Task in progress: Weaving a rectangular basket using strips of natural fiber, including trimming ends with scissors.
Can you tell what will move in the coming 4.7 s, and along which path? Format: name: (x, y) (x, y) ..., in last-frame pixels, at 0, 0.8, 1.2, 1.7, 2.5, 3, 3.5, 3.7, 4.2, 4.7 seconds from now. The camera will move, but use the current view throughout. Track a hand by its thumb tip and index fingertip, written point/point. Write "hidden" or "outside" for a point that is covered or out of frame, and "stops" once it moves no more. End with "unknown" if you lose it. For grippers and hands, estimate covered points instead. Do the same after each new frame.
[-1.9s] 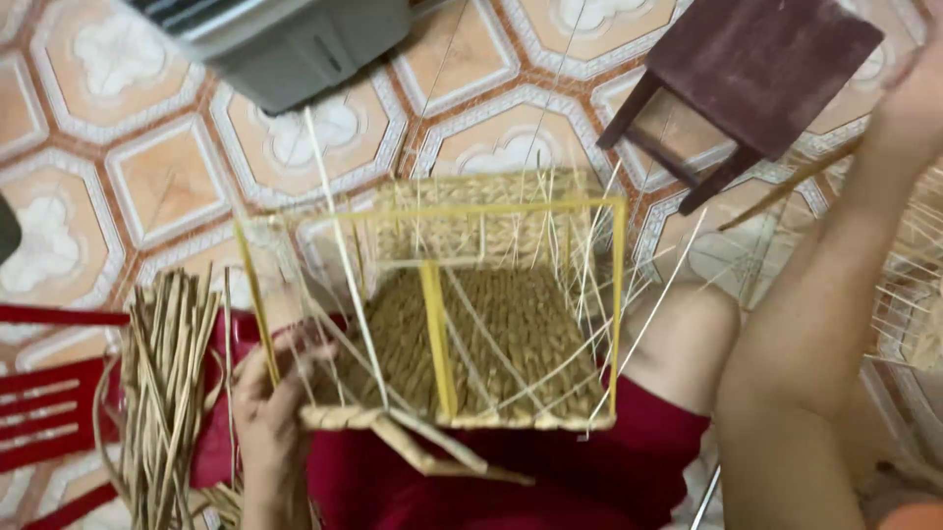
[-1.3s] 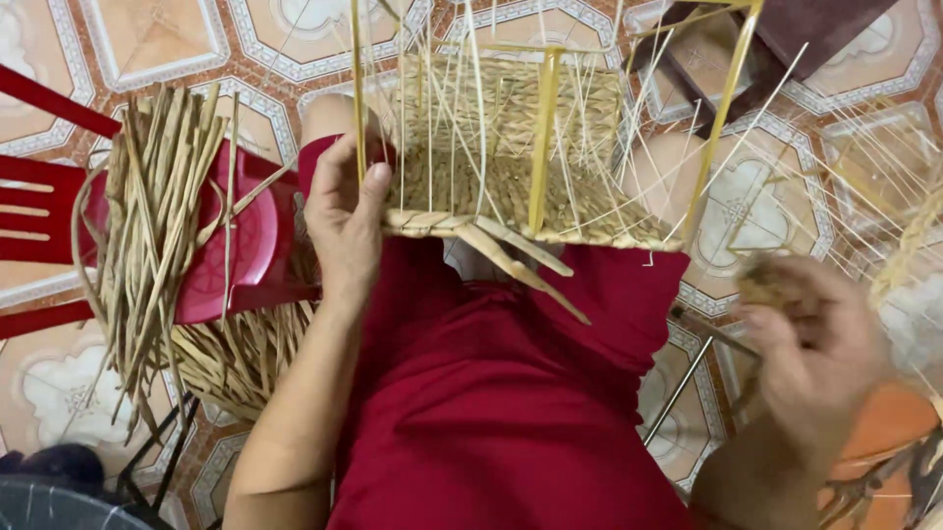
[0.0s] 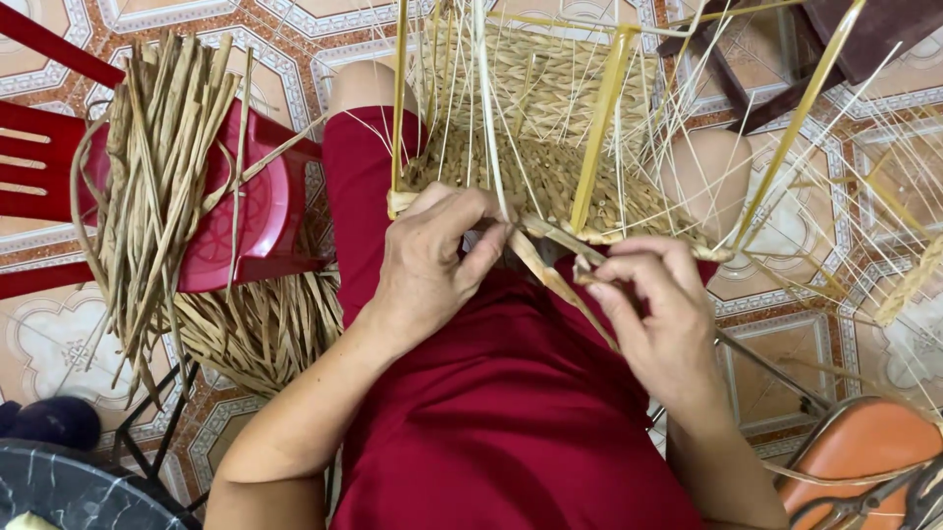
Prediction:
rectangular woven basket with yellow frame: (545, 140) (554, 140) (554, 140) (559, 137) (566, 132) (566, 127) (561, 127) (567, 126) (578, 130) (567, 132)
long brown fiber strip: (592, 274) (525, 225) (682, 317) (585, 241) (608, 328) (618, 337) (580, 240) (852, 255) (634, 21) (558, 11)
left hand: (506, 229)/(500, 219) (503, 252)/(497, 244) (514, 237)/(509, 229) (541, 222)/(546, 197) (556, 198)/(557, 206) (536, 222)/(535, 190) (565, 209)/(560, 189) (590, 231)/(581, 209) (568, 212)/(554, 205) (561, 203)/(548, 212)
right hand: (599, 284)/(609, 272) (532, 231)/(534, 197) (527, 228)/(539, 213) (600, 264)/(600, 242) (587, 238)/(605, 204) (621, 240)/(656, 232) (606, 263)/(600, 239) (637, 239)/(642, 213) (587, 213)/(584, 193) (600, 191)/(606, 130)

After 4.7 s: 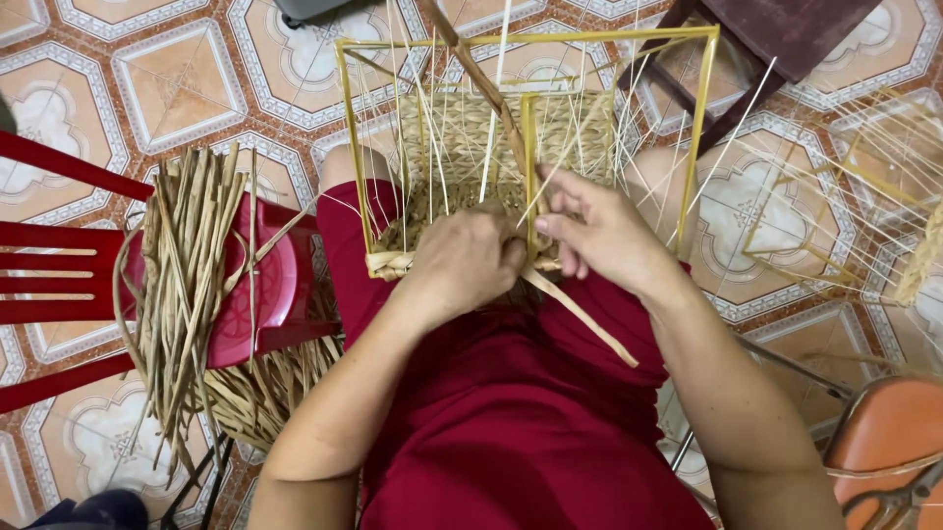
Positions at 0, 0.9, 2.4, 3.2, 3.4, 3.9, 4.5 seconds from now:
long brown fiber strip: (479, 81) (516, 166) (581, 291) (569, 288) (598, 314) (618, 315) (579, 292)
left hand: (514, 239)/(506, 248) (524, 278)/(529, 244) (543, 252)/(545, 246) (545, 260)/(542, 249) (547, 253)/(541, 250) (562, 258)/(572, 245) (556, 239)/(559, 239)
right hand: (549, 223)/(547, 169) (595, 274)/(580, 240) (599, 271)/(594, 250) (577, 253)/(572, 231) (586, 247)/(585, 238) (577, 235)/(588, 226) (607, 316)/(619, 291)

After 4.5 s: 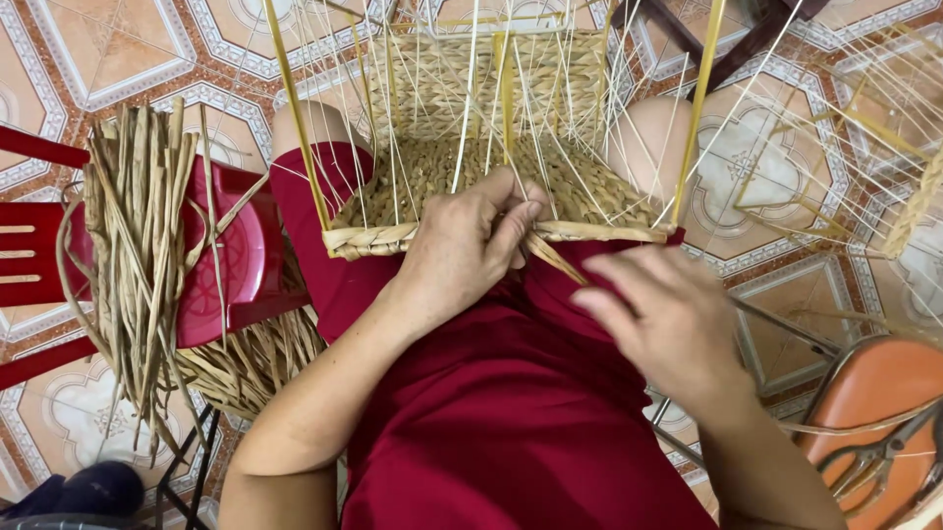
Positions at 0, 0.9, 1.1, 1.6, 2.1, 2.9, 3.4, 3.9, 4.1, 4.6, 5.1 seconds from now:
rectangular woven basket with yellow frame: (494, 140) (471, 164) (480, 153) (477, 155) (455, 163) (520, 137) (521, 146) (526, 145) (518, 147) (512, 149) (507, 149)
long brown fiber strip: (560, 265) (604, 304) (611, 295) (609, 299) (582, 309) (678, 325) (679, 332) (677, 346) (674, 346) (658, 344) (630, 356)
wide pale yellow fiber strip: hidden hidden hidden hidden (127, 161) (538, 216) (711, 239) (788, 138) (768, 201) (772, 231) (780, 290)
left hand: (533, 208)/(537, 207) (148, 196)/(155, 184) (135, 237)/(133, 235) (149, 247)/(139, 255) (132, 262)/(156, 262) (538, 231)/(531, 191) (545, 229)/(541, 204) (544, 240)/(538, 216) (542, 239)/(535, 218) (547, 240)/(539, 218) (528, 259)/(517, 257)
right hand: (590, 289)/(603, 262) (666, 267)/(657, 257) (693, 261)/(680, 255) (666, 268)/(655, 257) (622, 274)/(610, 240) unknown

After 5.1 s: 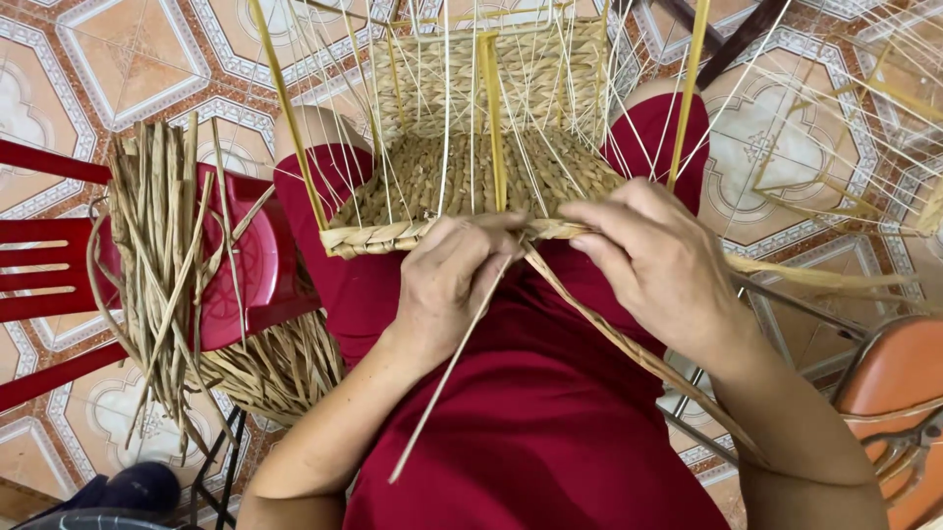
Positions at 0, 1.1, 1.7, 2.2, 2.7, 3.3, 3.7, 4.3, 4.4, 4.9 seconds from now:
long brown fiber strip: (626, 346) (545, 266) (734, 138) (639, 185) (616, 223) (615, 229) (601, 238) (619, 212) (618, 211) (616, 257)
wide pale yellow fiber strip: (781, 272) (705, 246) (761, 299) (599, 257) (646, 293) (606, 246) (722, 187) (734, 248) (728, 247) (761, 206)
left hand: (520, 250)/(508, 249) (525, 215)/(523, 196) (532, 224)/(526, 221) (543, 204)/(544, 204) (526, 227)/(524, 200) (591, 233)/(586, 207) (570, 222)/(549, 220) (584, 239)/(580, 222) (580, 239)/(577, 224) (568, 218)/(564, 213)
right hand: (573, 246)/(570, 218) (563, 300)/(572, 274) (574, 217)/(568, 206) (603, 225)/(610, 211) (652, 224)/(682, 215) (625, 265)/(621, 232) (632, 253)/(636, 230) (605, 222)/(628, 195) (607, 223)/(626, 203) (690, 212)/(675, 203)

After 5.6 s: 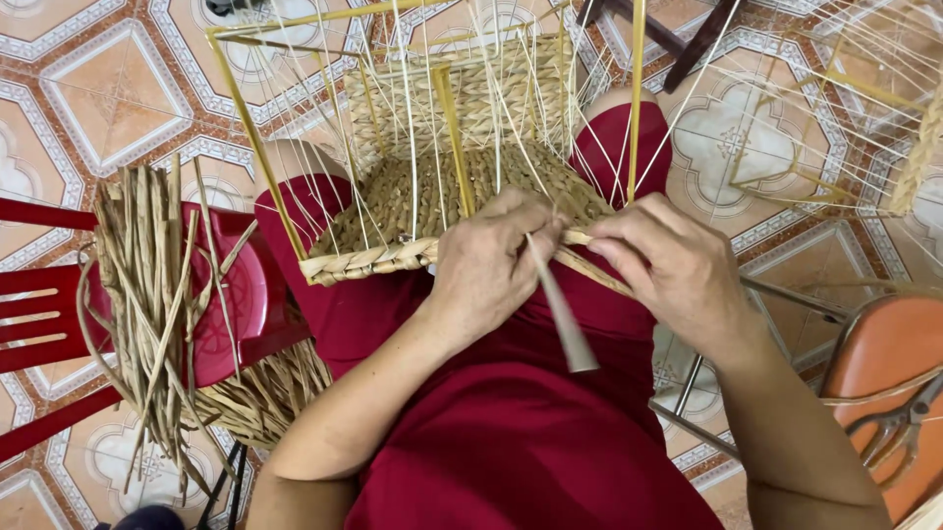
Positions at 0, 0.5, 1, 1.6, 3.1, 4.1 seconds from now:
long brown fiber strip: (592, 271) (568, 263) (694, 194) (719, 136) (691, 218) (613, 239)
wide pale yellow fiber strip: (582, 236) (633, 235) (599, 253) (604, 272) (609, 249) (714, 187)
left hand: (558, 230)/(556, 228) (548, 221)/(551, 215) (575, 235)/(565, 228) (562, 217)/(567, 220) (589, 227)/(587, 192) (605, 219)/(598, 219)
right hand: (590, 250)/(601, 235) (577, 283)/(566, 254) (620, 242)/(607, 225) (612, 235)/(606, 228) (618, 260)/(609, 231) (626, 227)/(618, 209)

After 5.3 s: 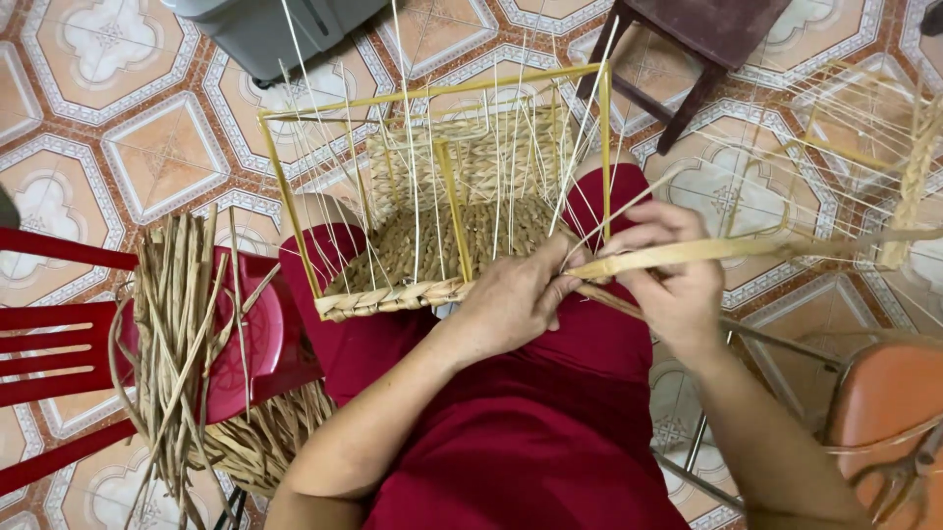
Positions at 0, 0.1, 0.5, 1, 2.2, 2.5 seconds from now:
long brown fiber strip: (616, 302) (618, 306) (618, 322) (648, 333) (599, 260) (659, 259)
wide pale yellow fiber strip: (722, 249) (734, 256) (732, 263) (625, 276) (612, 278) (610, 282)
left hand: (578, 278)/(574, 269) (581, 277)/(577, 270) (581, 266)/(582, 264) (588, 263)/(594, 263) (597, 253)/(584, 246) (577, 241)/(565, 242)
right hand: (612, 258)/(625, 221) (648, 254)/(665, 224) (651, 267)/(627, 261) (644, 289)/(640, 273) (618, 233)/(623, 192) (646, 256)/(661, 248)

